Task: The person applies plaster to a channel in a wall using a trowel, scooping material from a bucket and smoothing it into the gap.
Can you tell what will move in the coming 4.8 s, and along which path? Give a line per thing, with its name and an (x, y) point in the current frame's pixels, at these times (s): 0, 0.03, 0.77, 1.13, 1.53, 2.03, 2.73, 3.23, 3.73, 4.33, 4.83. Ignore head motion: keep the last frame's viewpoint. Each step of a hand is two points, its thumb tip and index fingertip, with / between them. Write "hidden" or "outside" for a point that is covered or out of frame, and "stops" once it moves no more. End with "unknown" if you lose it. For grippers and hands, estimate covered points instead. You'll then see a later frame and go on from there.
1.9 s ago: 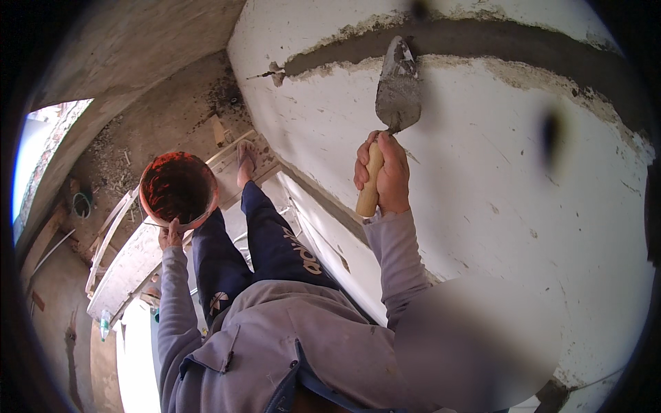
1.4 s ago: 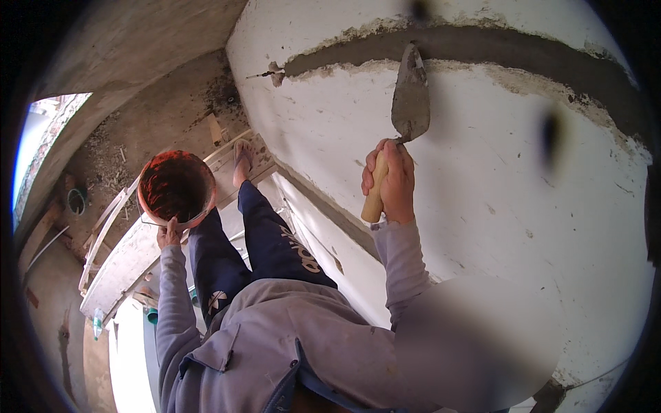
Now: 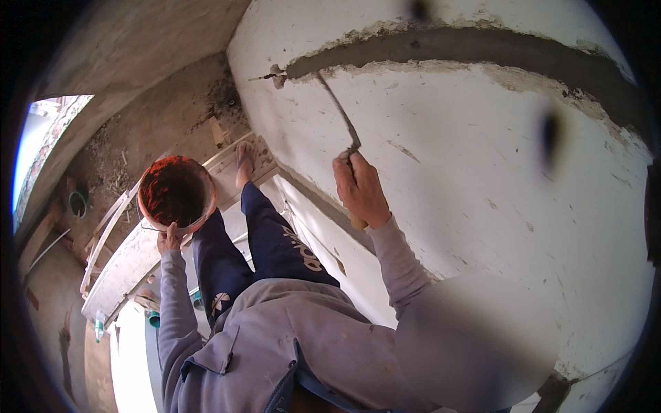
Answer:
metal trowel with wooden handle: (348, 124) (355, 121) (398, 112) (430, 87) (369, 81) (440, 92) (554, 110) (316, 86) (363, 74) (357, 91) (418, 98)
orange plaster bucket: (177, 195) (176, 195) (168, 196) (149, 203) (141, 217) (134, 223) (140, 204) (144, 271) (142, 267) (149, 232) (142, 237)
left hand: (171, 222)/(171, 224) (171, 222)/(170, 224) (160, 225)/(160, 227) (144, 230)/(143, 230) (134, 241)/(133, 242) (133, 249)/(133, 250) (140, 228)/(138, 229) (137, 297)/(140, 297) (137, 298)/(139, 298) (137, 269)/(137, 269) (134, 272)/(136, 272)
right hand: (344, 155)/(346, 165) (346, 159)/(348, 170) (374, 141)/(370, 153) (401, 112)/(393, 124) (344, 102)/(346, 110) (397, 115)/(398, 122) (514, 128)/(503, 134) (297, 115)/(305, 115) (332, 106)/(338, 107) (330, 120)/(335, 122) (377, 127)/(381, 132)

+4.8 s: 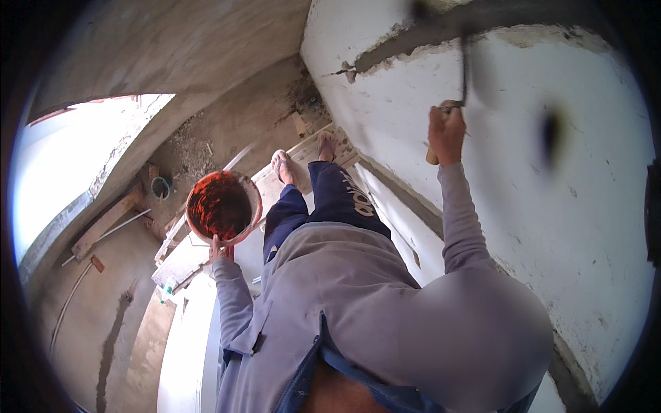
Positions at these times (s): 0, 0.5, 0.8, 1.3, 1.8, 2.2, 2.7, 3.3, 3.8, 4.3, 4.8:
metal trowel with wooden handle: (464, 78) (358, 89) (365, 86) (386, 82) (382, 74) (374, 79) (374, 70) (366, 82) (374, 81) (401, 75) (455, 62)
orange plaster bucket: (224, 208) (273, 170) (298, 156) (306, 145) (300, 141) (303, 138) (302, 138) (302, 135) (293, 138) (227, 181) (218, 202)
left hand: (213, 235)/(215, 236) (266, 194)/(264, 196) (294, 180)/(292, 180) (302, 168)/(300, 169) (301, 162)/(298, 164) (302, 160)/(299, 161) (303, 160)/(299, 161) (303, 158)/(300, 159) (290, 162)/(289, 163) (224, 204)/(225, 208) (208, 220)/(213, 222)
right hand: (430, 108)/(436, 112) (350, 114)/(356, 115) (355, 106)/(359, 106) (368, 106)/(373, 106) (370, 96)/(373, 98) (369, 91)/(370, 102) (367, 85)/(369, 96) (362, 94)/(365, 103) (366, 95)/(368, 103) (388, 92)/(390, 103) (437, 87)/(437, 100)

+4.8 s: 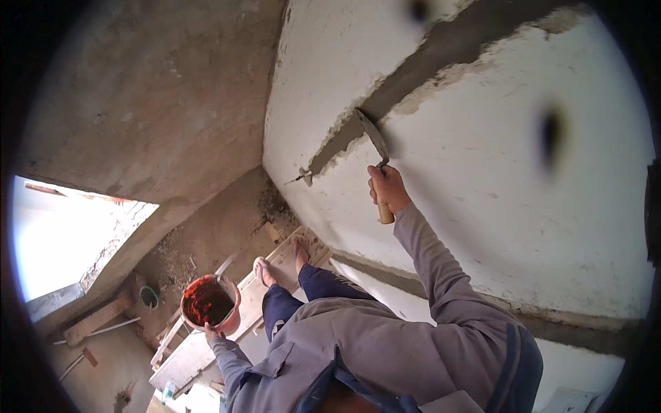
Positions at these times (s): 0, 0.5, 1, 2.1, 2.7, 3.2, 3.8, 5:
metal trowel with wooden handle: (378, 142) (478, 69) (527, 68) (152, 313) (139, 280) (137, 281) (174, 192) (247, 218)
orange plaster bucket: (211, 304) (215, 299) (202, 294) (158, 336) (132, 304) (127, 298) (151, 256) (195, 175)
left hand: (203, 319)/(208, 322) (210, 306)/(214, 307) (199, 278)/(204, 279) (137, 360)/(137, 352) (105, 333)/(92, 309) (95, 322)/(82, 297) (120, 264)/(103, 226) (153, 218)/(123, 183)
right hand: (369, 167)/(373, 178) (469, 102)/(472, 118) (508, 99)/(506, 118) (188, 305)/(169, 298) (186, 279)/(164, 267) (197, 284)/(172, 268) (224, 213)/(219, 198) (352, 266)/(334, 231)

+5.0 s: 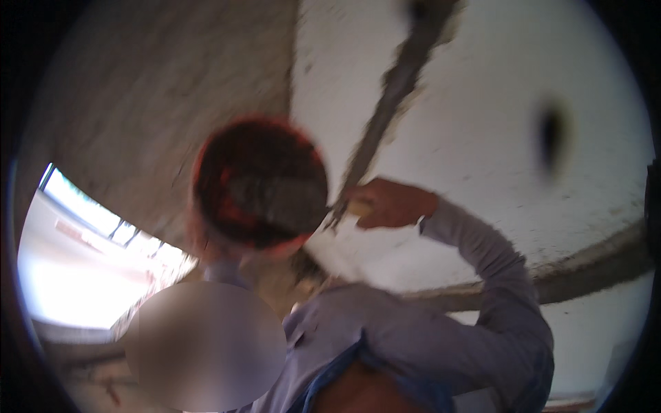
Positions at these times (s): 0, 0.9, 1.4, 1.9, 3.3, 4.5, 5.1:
metal trowel with wooden handle: (293, 203) outside outside (499, 1) (511, 29) (315, 183) (271, 181)
orange plaster bucket: (258, 186) (248, 243) (250, 243) (249, 247) (268, 251) (254, 201) (249, 199)
left hand: (228, 211)/(207, 189) (209, 247)/(213, 241) (214, 245)/(221, 240) (209, 250)/(216, 241) (228, 250)/(238, 245) (210, 192)/(217, 187) (187, 190)/(195, 180)
right hand: (361, 228)/(346, 208) (536, 39)/(522, 39) (526, 38)/(531, 33) (522, 38)/(529, 36) (537, 67)/(544, 66) (361, 207)/(356, 195) (307, 198)/(296, 180)

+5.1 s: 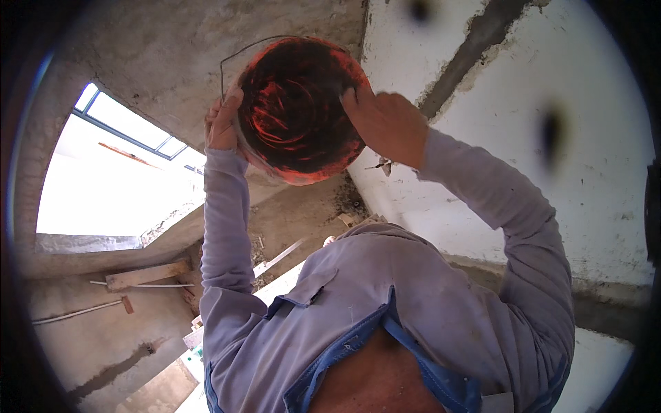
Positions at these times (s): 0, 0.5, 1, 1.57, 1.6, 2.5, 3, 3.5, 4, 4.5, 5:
metal trowel with wooden handle: (329, 94) (317, 119) (308, 121) (291, 113) (298, 119) (270, 120) (292, 133) (306, 126) (267, 127) (248, 110) (274, 106)
orange plaster bucket: (302, 110) (298, 119) (287, 120) (276, 125) (275, 124) (268, 128) (261, 130) (243, 126) (252, 136) (229, 131) (239, 124)
left hand: (233, 94)/(244, 85) (219, 115)/(228, 98) (218, 114)/(225, 100) (212, 119)/(218, 103) (211, 121)/(216, 105) (193, 130)/(201, 110) (199, 131)/(204, 116) (203, 135)/(198, 123) (201, 140)/(209, 145) (153, 150)/(157, 119) (181, 141)/(183, 117)
right hand: (367, 119)/(358, 98) (375, 136)/(357, 110) (378, 141)/(366, 124) (354, 132)/(326, 108) (360, 137)/(333, 115) (319, 153)/(304, 129) (345, 152)/(329, 131) (348, 167)/(350, 149) (307, 146)/(309, 143) (312, 127)/(296, 110) (337, 118)/(322, 108)

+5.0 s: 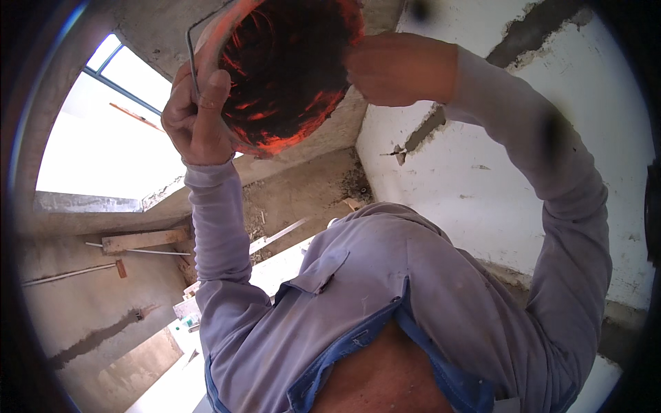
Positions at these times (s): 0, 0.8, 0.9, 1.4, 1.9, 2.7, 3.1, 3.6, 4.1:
metal trowel with wooden handle: (315, 64) (327, 97) (331, 97) (454, 78) hidden hidden hidden (592, 39) hidden
orange plaster bucket: (281, 70) (329, 51) (337, 51) (423, 29) (380, 58) (364, 119) (335, 124) (323, 149) (317, 153)
left hand: (214, 78)/(219, 55) (282, 81)/(265, 43) (277, 81)/(271, 46) (333, 18)/(355, 1) (315, 47)/(330, 34) (321, 107)/(332, 102) (295, 117)/(303, 111) (284, 140)/(292, 137) (291, 144)/(292, 142)
right hand: (379, 86)/(363, 75) (398, 132)/(375, 113) (403, 134)/(382, 108) (519, 146)/(507, 105) unknown

